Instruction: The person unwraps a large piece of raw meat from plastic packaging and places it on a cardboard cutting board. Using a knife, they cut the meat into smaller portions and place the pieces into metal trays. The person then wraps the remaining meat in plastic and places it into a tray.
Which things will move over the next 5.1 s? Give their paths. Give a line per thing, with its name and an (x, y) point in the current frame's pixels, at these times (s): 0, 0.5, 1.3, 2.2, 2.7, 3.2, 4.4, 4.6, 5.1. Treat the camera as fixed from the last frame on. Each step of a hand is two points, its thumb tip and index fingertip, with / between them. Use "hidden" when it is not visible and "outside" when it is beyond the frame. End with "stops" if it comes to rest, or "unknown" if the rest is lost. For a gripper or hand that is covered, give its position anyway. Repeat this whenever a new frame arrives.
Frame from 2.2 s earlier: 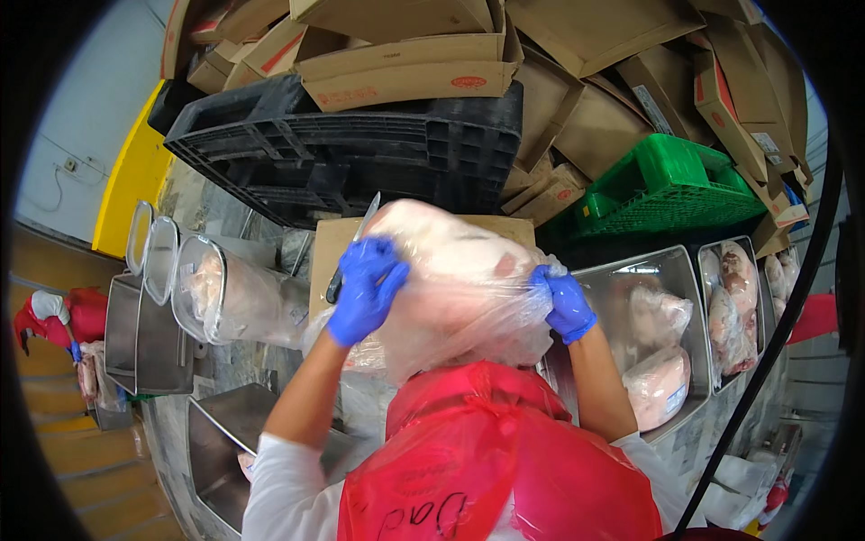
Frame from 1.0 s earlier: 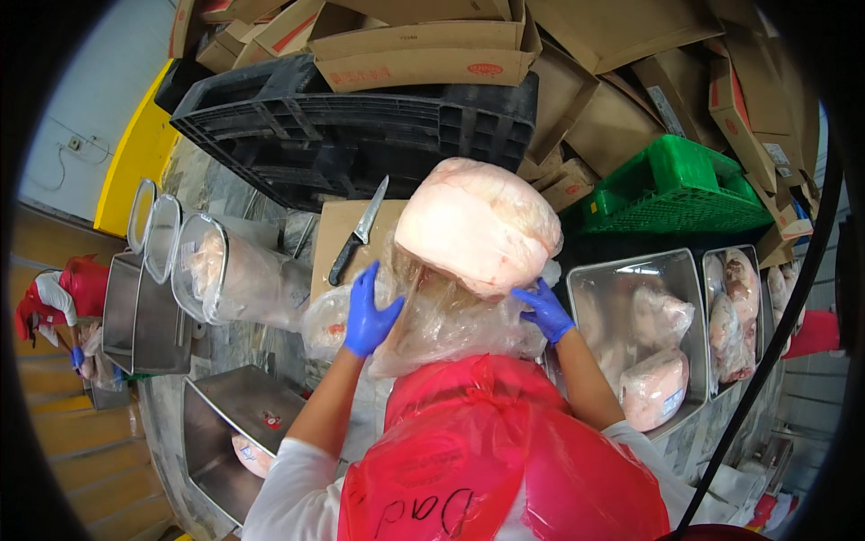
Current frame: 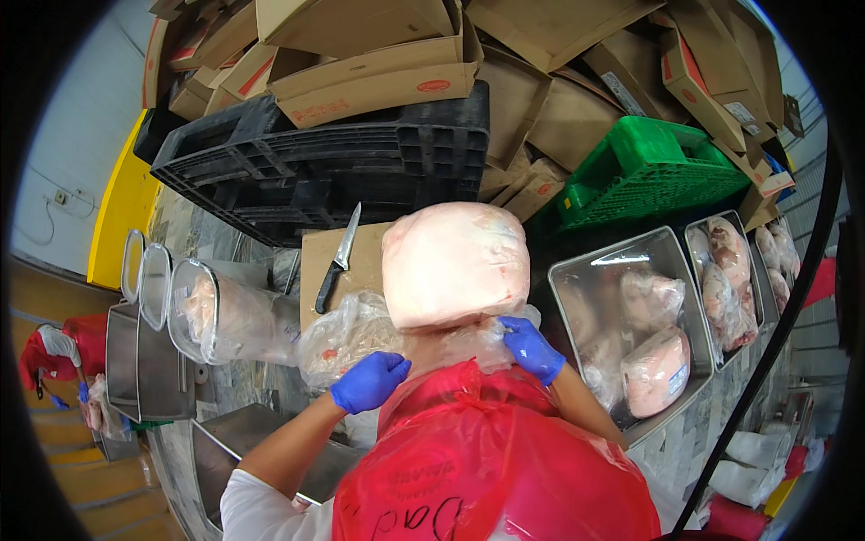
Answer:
large piece of raw meat: (456, 265) (437, 279) (391, 292) (392, 290) (414, 295) (396, 282) (401, 293) stops
clear plastic wrapping: (453, 348) (442, 323) (456, 274) (467, 268) (455, 260) (456, 262) (434, 258) (442, 262) (447, 261)
left hand: (410, 370)/(401, 380) (361, 270)/(371, 270) (463, 316)/(426, 285) (446, 165)/(446, 174) (412, 270)/(377, 215) (426, 234)/(425, 242) (394, 213)/(398, 208) (326, 269)/(314, 265) (309, 292)/(308, 279)
right hand: (503, 341)/(486, 333) (530, 338)/(512, 316) (520, 276)/(522, 276) (537, 300)/(544, 290) (525, 300)/(538, 275) (526, 307)/(548, 291) (411, 256)/(426, 208) (423, 235)/(433, 228) (426, 221)/(439, 222)

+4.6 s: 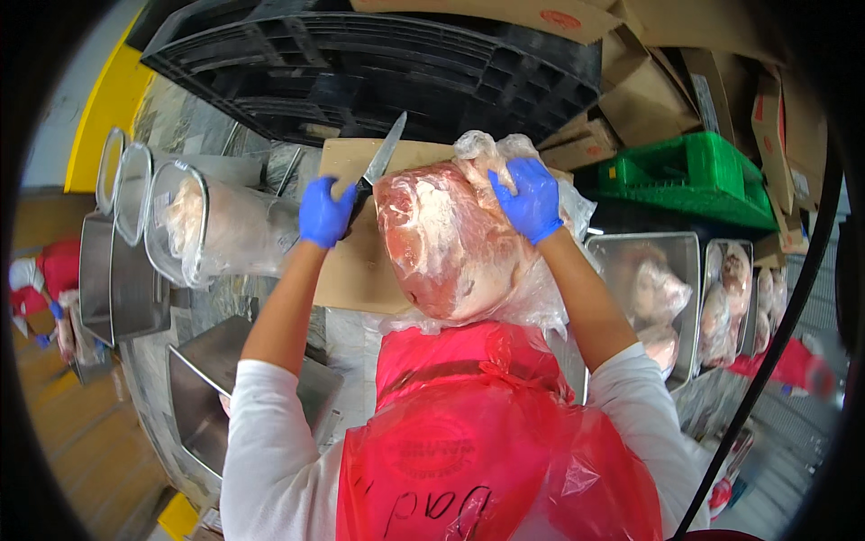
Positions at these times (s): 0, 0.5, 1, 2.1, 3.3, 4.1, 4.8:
large piece of raw meat: (453, 239) (456, 236) (458, 240) (475, 241) (464, 243) stops
clear plastic wrapping: (507, 216) (509, 215) (508, 232) (506, 223) (515, 245) stops
black-handled knife: (370, 176) (359, 176) (401, 238) (530, 184) (430, 253) (549, 236) (435, 282)
left hand: (353, 187)/(336, 179) (330, 216)/(329, 198) (284, 308)/(349, 253) (490, 207)/(510, 179) (385, 299)/(404, 256) (498, 238)/(517, 198) (424, 333)/(427, 295)
right hand: (493, 180)/(505, 174) (498, 163)/(510, 167) (491, 151)/(499, 153) (492, 170)/(507, 141) (529, 155)/(528, 149) (518, 144)/(518, 149) (534, 140)/(530, 140)

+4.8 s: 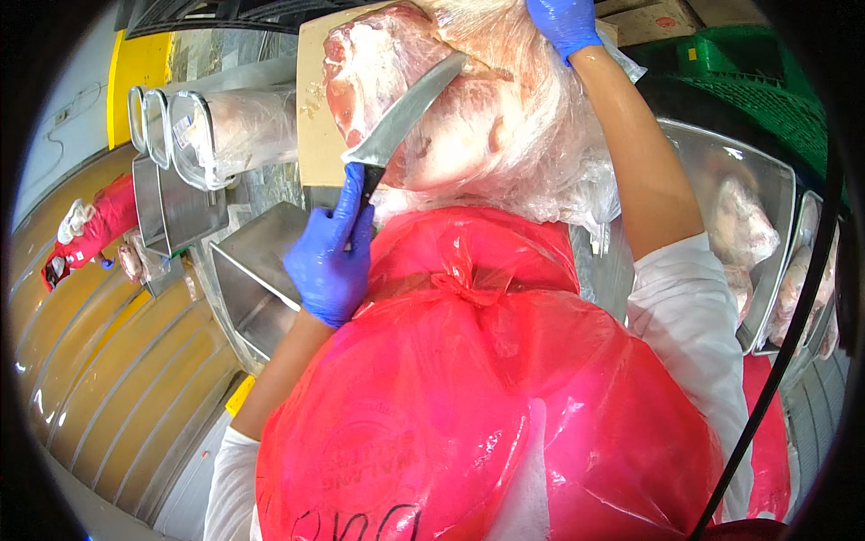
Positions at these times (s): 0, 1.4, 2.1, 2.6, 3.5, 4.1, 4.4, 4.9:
large piece of raw meat: (432, 97) (433, 95) (439, 92) (455, 99) (445, 81) (438, 86) (449, 87) (442, 88)
clear plastic wrapping: (527, 101) (517, 84) (519, 79) (516, 106) (526, 96) (520, 142) (529, 135) (531, 128)
black-handled knife: (373, 151) outside (354, 109) (348, 105) (337, 98) (241, 72) (258, 67) (280, 42)
left hand: (369, 213)/(358, 168) outside (344, 172)/(335, 127) (356, 93)/(344, 63) (323, 149)/(300, 145) (229, 115)/(209, 96) (238, 116)/(227, 112) (236, 77)/(238, 43)
right hand: outside (486, 1)/outside outside (481, 6)/outside outside (445, 11)/(475, 15) (480, 3)/(495, 26) (489, 7)/(510, 22)

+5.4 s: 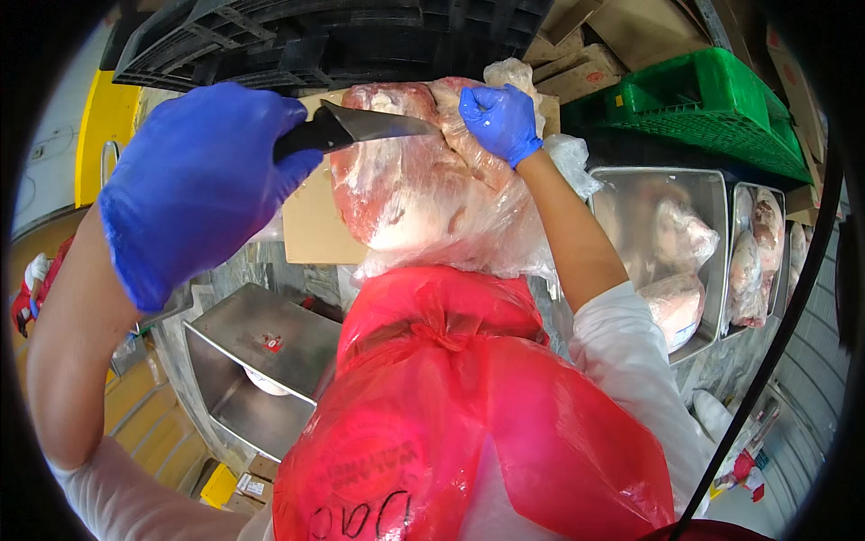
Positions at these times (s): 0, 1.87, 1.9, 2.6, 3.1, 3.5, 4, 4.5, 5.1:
large piece of raw meat: (422, 169) (410, 152) (410, 152) (444, 153) (440, 153) (433, 152) (440, 143) (437, 136) (430, 137)
clear plastic wrapping: (497, 196) (485, 202) (484, 203) (505, 234) (509, 225) (512, 206) (513, 213) (510, 222) (498, 231)
black-handled knife: (345, 126) (390, 184) (392, 185) (364, 202) (393, 166) (406, 187) (416, 210) (424, 191) (441, 206)
left hand: (291, 147)/(288, 114) (394, 228)/(373, 208) (395, 228)/(373, 208) (340, 260)/(325, 221) (365, 210)/(347, 179) (384, 239)/(369, 205) (409, 267)/(387, 230) (411, 244)/(395, 214) (449, 265)/(429, 253)
right hand: (462, 95)/(472, 108) (444, 97)/(444, 94) (445, 100)/(440, 87) (505, 171)/(514, 168) (510, 134)/(515, 125) (518, 122)/(525, 140) (538, 133)/(544, 150) (495, 106)/(511, 122) (461, 119)/(473, 137)

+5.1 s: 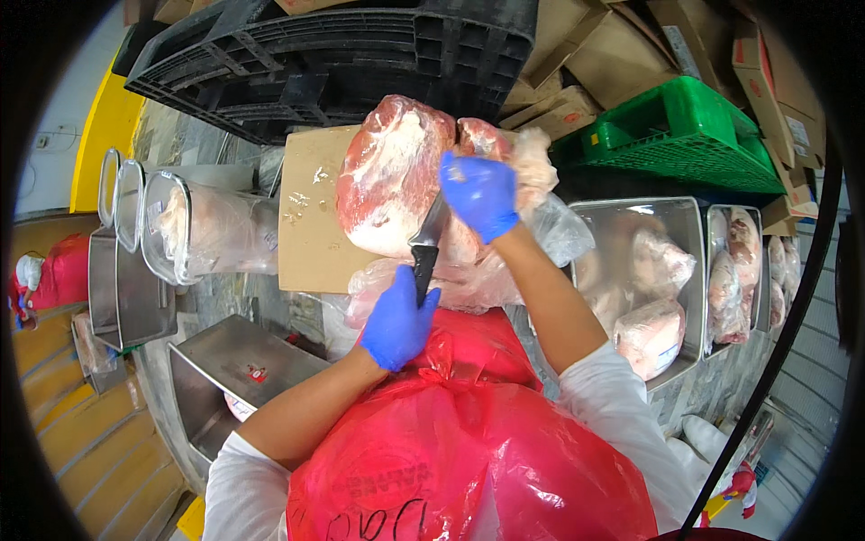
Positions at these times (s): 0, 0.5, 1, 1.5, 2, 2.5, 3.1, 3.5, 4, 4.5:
large piece of raw meat: (419, 176) (432, 185) (432, 182) (434, 184) (436, 180) (419, 182) (423, 173) (430, 176) (430, 169) (424, 150)
clear plastic wrapping: (480, 264) (504, 257) (487, 258) (490, 259) (494, 255) (495, 244) (485, 245) (492, 253) (481, 253) (463, 256)
black-handled knife: (427, 241) (425, 233) (375, 208) (394, 217) (404, 211) (430, 225) (378, 261) (423, 250) (403, 263) (408, 244)
left hand: (434, 296)/(415, 284) (425, 284)/(411, 274) (340, 251)/(339, 210) (352, 262)/(352, 221) (368, 254)/(366, 223) (394, 296)/(394, 235) (358, 311)/(362, 263) (407, 315)/(399, 260) (392, 289)/(377, 294) (402, 267)/(400, 302)
right hand: (447, 160)/(458, 177) (506, 172)/(522, 180) (505, 149)/(511, 161) (503, 150)/(509, 164) (504, 149)/(509, 162) (499, 154)/(507, 175) (509, 161)/(516, 173) (515, 174)/(520, 193) (526, 179)/(526, 192) (482, 175)/(487, 189)

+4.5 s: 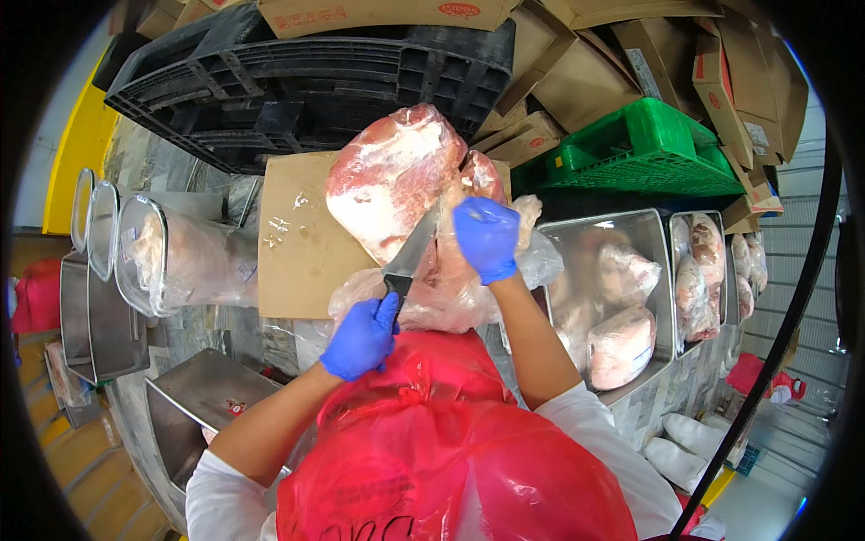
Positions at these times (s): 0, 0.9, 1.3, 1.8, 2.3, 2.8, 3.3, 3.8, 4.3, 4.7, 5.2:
large piece of raw meat: (412, 183) (412, 202) (407, 212) (419, 216) (419, 216) (419, 216) (419, 216) (419, 216) (419, 216) (419, 216) (422, 209)
clear plastic wrapping: (453, 281) (467, 284) (441, 296) (436, 304) (442, 305) (415, 312) (410, 316) (425, 319) (406, 315) (442, 325) (479, 353)
black-handled knife: (400, 273) (399, 277) (379, 279) (347, 282) (351, 268) (329, 262) (322, 267) (286, 258) (290, 262) (308, 251) (323, 264)
left hand: (396, 296)/(394, 330) (411, 321)/(404, 333) (367, 341)/(364, 320) (331, 346)/(327, 320) (321, 326)/(321, 295) (301, 318)/(299, 290) (298, 320)/(295, 296) (288, 300)/(284, 285) (293, 306)/(292, 294) (311, 284)/(303, 274) (464, 303)/(481, 279)
right hand: (467, 204)/(472, 217) (527, 277)/(532, 296) (446, 216)/(473, 179) (456, 252)/(464, 242) (486, 280)/(500, 262) (448, 254)/(437, 232) (467, 311)/(462, 296) (482, 323)/(496, 305) (454, 315)/(450, 301) (492, 348)/(502, 352) (525, 361)/(525, 363)

